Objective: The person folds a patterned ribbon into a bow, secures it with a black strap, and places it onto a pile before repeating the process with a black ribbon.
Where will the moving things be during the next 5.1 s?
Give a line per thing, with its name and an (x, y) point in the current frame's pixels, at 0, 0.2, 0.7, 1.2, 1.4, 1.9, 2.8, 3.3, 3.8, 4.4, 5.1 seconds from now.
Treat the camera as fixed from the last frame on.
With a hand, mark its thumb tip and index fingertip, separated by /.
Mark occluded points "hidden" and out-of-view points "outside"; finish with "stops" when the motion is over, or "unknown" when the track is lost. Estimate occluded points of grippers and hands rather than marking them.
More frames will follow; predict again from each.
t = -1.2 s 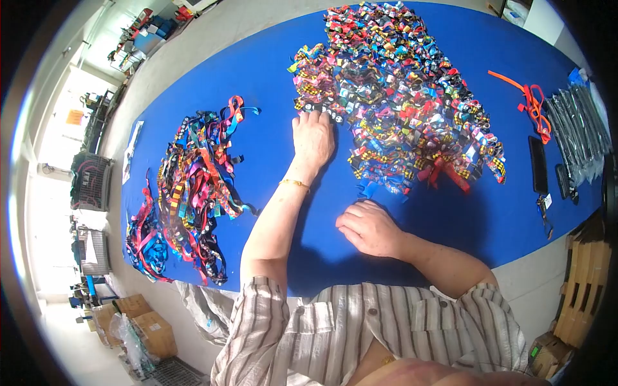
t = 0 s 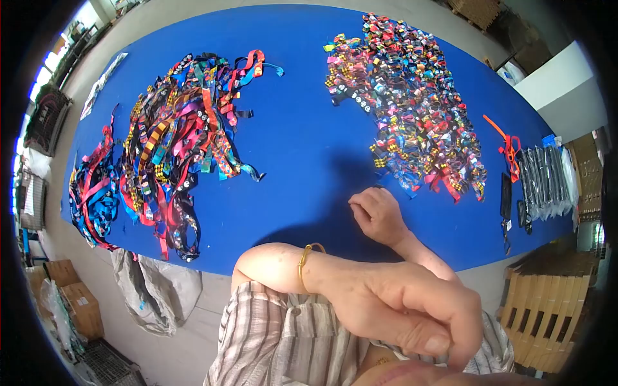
red patterned ribbon with teal end: (227, 154) (227, 154) (227, 154) (227, 154) (227, 154) (227, 154) (227, 154) (227, 154) (225, 148) (287, 188) (307, 195)
left hand: (440, 352)/(453, 364) (437, 361)/(441, 372) (441, 345)/(435, 357) (440, 348)/(431, 355) (446, 338)/(426, 351) (405, 196)/(411, 196) (226, 165)/(214, 173) (220, 167)/(212, 166) (240, 174)/(245, 162) (339, 214)/(343, 208) (294, 178)/(289, 175)
right hand: (356, 204)/(356, 202) (355, 204)/(355, 203) (356, 204)/(357, 202) (356, 205)/(357, 202) (355, 205)/(355, 203) (358, 208)/(358, 205) (363, 209)/(363, 208) (363, 209)/(364, 208) (361, 208)/(362, 207) (358, 222)/(360, 206) (361, 216)/(360, 212)

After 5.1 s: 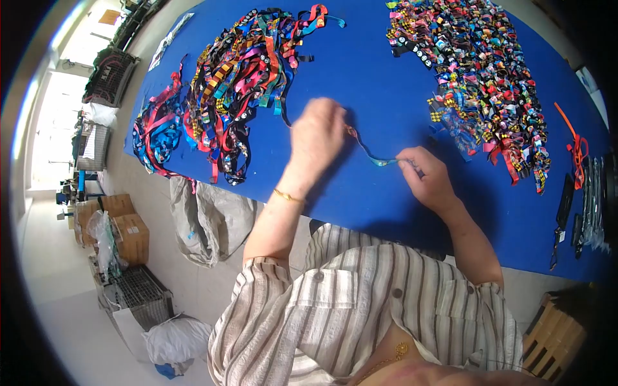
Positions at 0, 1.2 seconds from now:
red patterned ribbon with teal end: (351, 132) (329, 121)
left hand: (339, 112)/(334, 109) (366, 145)/(360, 143)

